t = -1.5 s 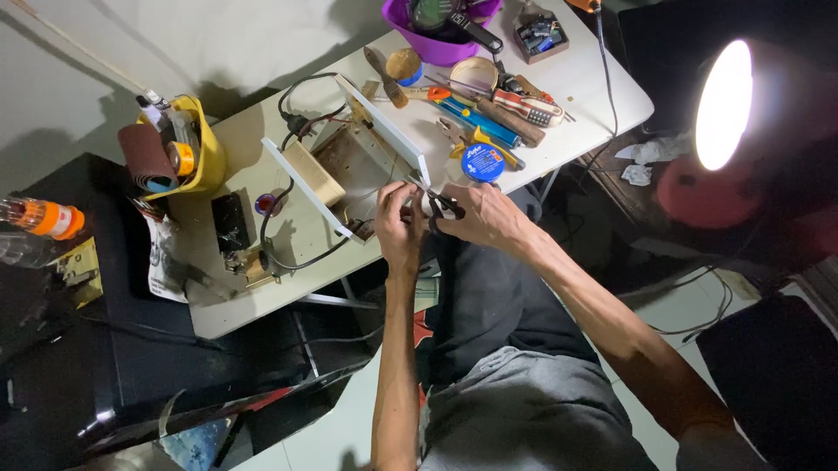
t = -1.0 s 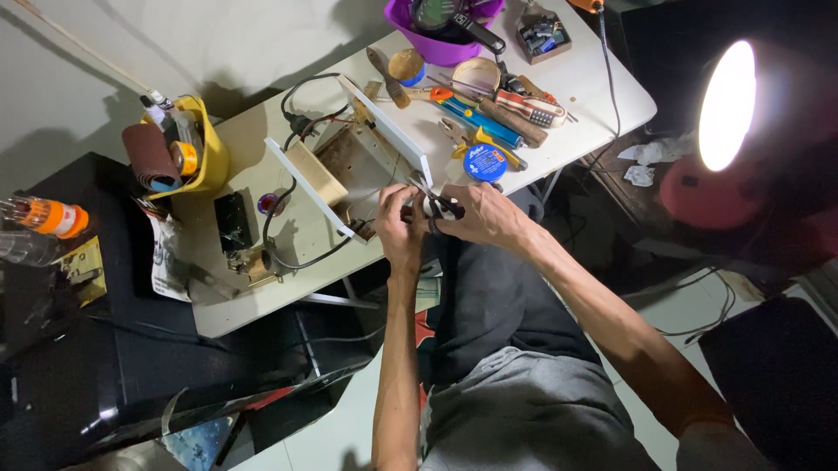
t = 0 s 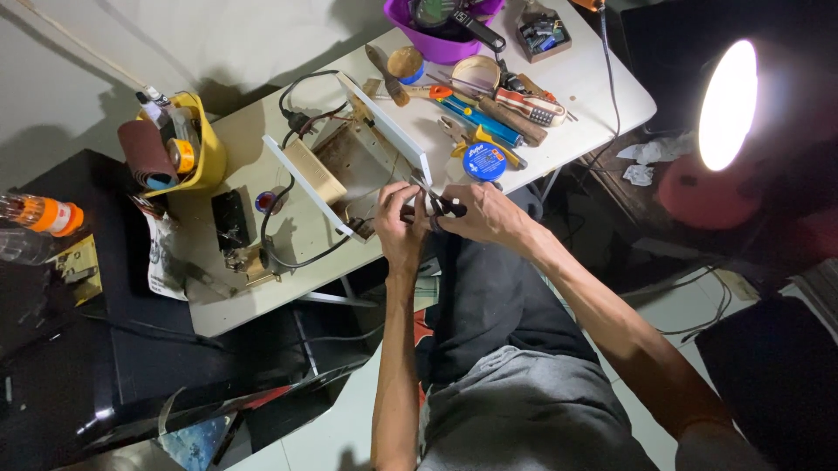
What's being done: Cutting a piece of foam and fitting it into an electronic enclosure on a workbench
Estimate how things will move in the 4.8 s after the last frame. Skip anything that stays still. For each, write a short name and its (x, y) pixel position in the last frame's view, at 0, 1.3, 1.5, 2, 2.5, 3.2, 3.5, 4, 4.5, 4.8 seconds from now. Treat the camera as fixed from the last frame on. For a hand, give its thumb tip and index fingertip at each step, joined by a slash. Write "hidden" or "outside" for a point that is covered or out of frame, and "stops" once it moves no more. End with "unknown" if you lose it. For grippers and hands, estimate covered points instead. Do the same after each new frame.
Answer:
scissors with black and red handles: (436, 201) (434, 201) (436, 202) (449, 216) (566, 133) (498, 105) (498, 130) stops
right hand: (436, 219)/(440, 207) (432, 216)/(444, 208) (433, 223)/(449, 208) (454, 237)/(456, 204) (563, 154)/(572, 129) (513, 132)/(504, 126) (440, 188)/(434, 186) (431, 190)/(439, 195) (434, 193)/(434, 191) (434, 189)/(432, 189)

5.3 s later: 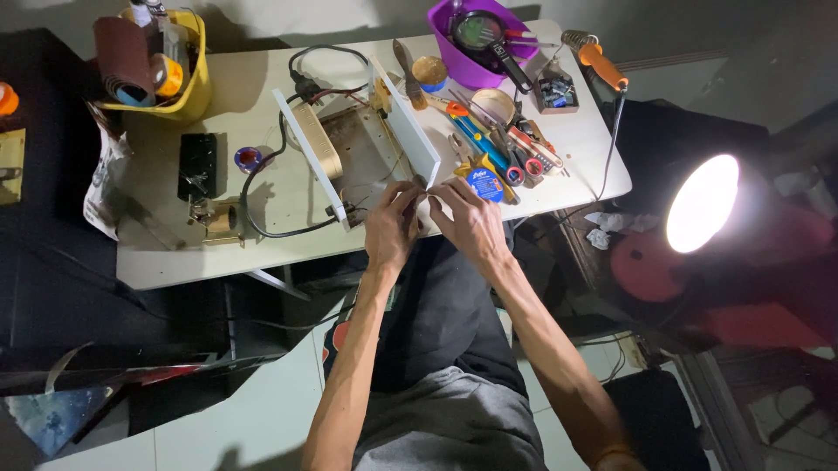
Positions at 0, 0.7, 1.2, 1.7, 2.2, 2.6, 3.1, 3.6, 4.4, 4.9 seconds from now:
round blue tin lid: (484, 184) (484, 184) (484, 184) (484, 184) (484, 184) (483, 180) hidden hidden (539, 139) (559, 127)
right hand: (430, 199)/(429, 194) (427, 198)/(429, 196) (435, 202)/(434, 191) (429, 199)/(430, 197) (430, 201)/(432, 191) (448, 187)/(447, 183) (500, 188)/(508, 173) (509, 200)/(511, 174) (521, 154)/(548, 111) (553, 138)/(576, 123)

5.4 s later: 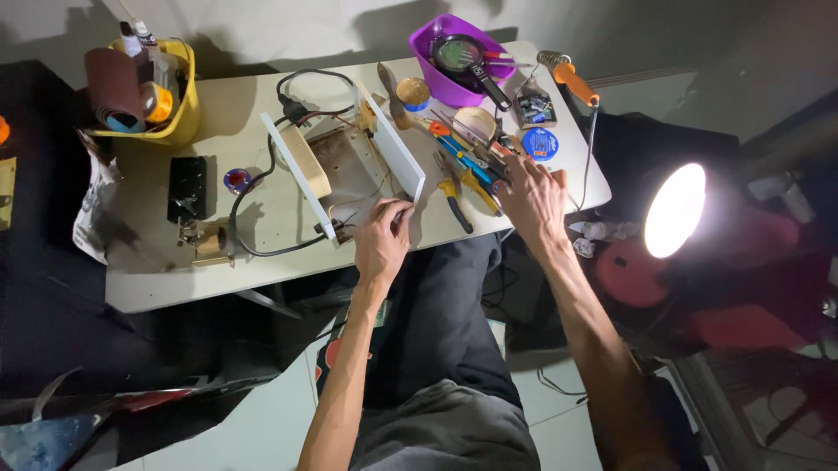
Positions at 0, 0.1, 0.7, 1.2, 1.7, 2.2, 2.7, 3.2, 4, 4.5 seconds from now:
scissors with black and red handles: (499, 162) (498, 164) (445, 262) (432, 248) (427, 239) (427, 234) (428, 233) (428, 225) stops
right hand: (501, 185)/(505, 163) (505, 183)/(505, 158) (436, 266)/(436, 247) (422, 263)/(426, 252) (419, 252)/(418, 240) (420, 248)/(418, 236) (426, 249)/(423, 238) (419, 243)/(422, 231) (413, 240)/(421, 233) (413, 237)/(420, 230)

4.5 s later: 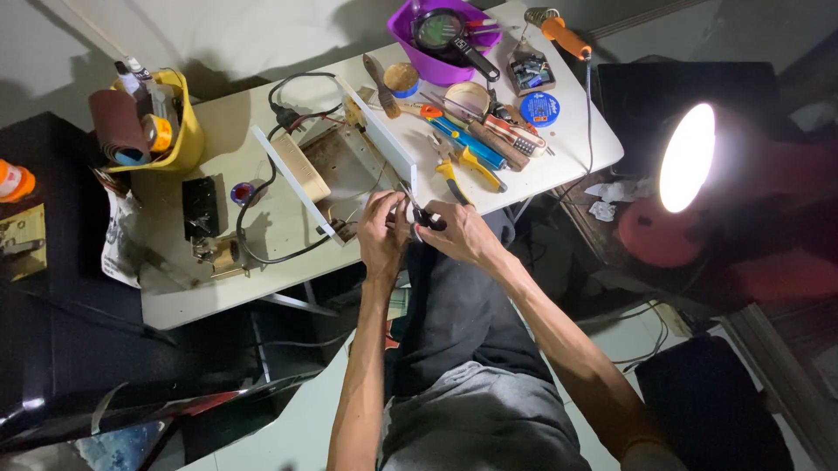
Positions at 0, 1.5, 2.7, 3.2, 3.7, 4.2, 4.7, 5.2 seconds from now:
scissors with black and red handles: (419, 212) (417, 211) (419, 210) (419, 210) (480, 170) (454, 165) (462, 170) (462, 170)
right hand: (416, 227)/(424, 219) (413, 229)/(424, 217) (414, 229)/(428, 216) (415, 238)/(428, 213) (477, 192)/(481, 165) (461, 179)/(458, 168) (413, 198)/(422, 199) (415, 196)/(424, 199)

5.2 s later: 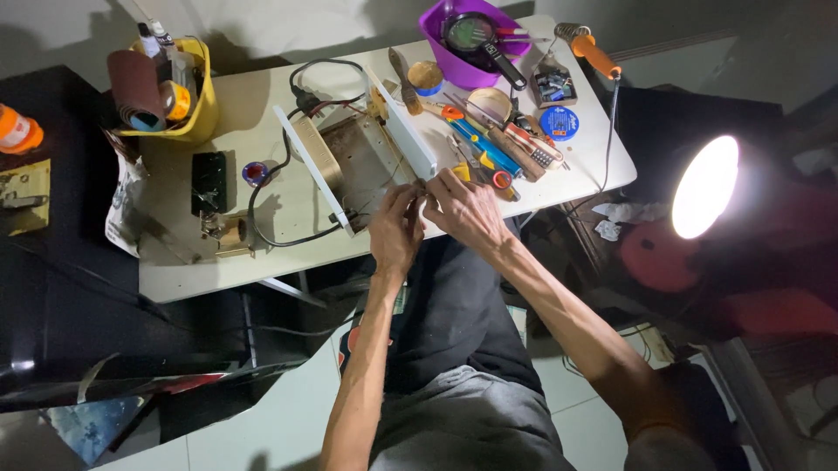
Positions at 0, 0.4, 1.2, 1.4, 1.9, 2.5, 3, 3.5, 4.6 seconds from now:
right hand: (429, 194)/(438, 199) (431, 197)/(435, 195) (431, 202)/(436, 197) (431, 201)/(436, 197) (430, 200)/(434, 198) (465, 184)/(464, 178) (437, 200)/(434, 199) (436, 201)/(441, 192) (437, 201)/(449, 199)

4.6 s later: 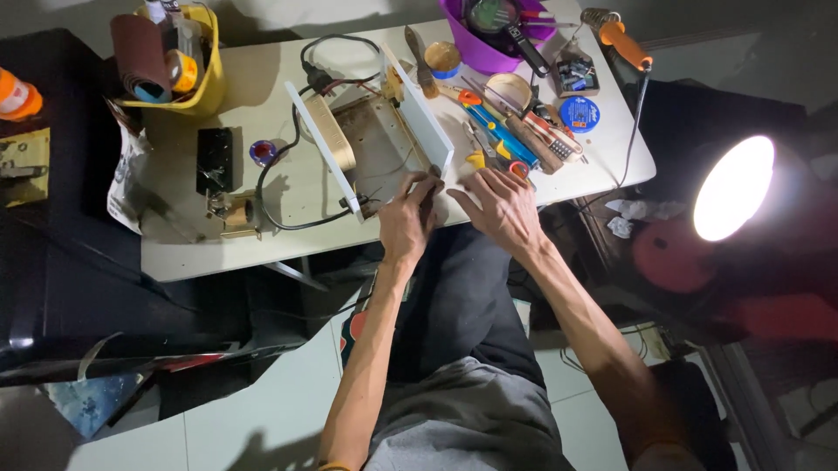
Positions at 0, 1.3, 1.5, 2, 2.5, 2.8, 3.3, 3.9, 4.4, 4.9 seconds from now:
right hand: (453, 190)/(465, 187) (457, 189)/(459, 177) (456, 188)/(447, 184) (449, 184)/(450, 178) (454, 190)/(458, 174) (452, 181)/(452, 182) (455, 184)/(459, 185) (455, 185)/(452, 185) (458, 184)/(460, 187) (456, 187)/(456, 181)

